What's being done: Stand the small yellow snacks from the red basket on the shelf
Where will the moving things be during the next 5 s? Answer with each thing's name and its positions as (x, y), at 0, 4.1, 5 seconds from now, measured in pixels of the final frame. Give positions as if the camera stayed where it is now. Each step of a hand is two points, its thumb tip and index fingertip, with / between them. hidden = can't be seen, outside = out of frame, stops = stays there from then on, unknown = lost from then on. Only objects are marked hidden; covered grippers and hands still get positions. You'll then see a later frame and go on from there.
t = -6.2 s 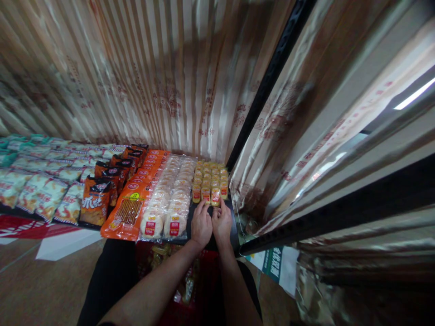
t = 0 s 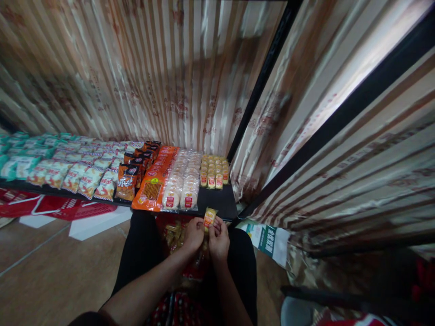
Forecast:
small yellow snack pack with red label: (209, 218) (227, 181) (227, 184)
left hand: (201, 225)/(206, 224) (226, 192)/(231, 188) (217, 197)/(221, 196)
right hand: (211, 224)/(214, 218) (226, 195)/(229, 185) (219, 199)/(221, 190)

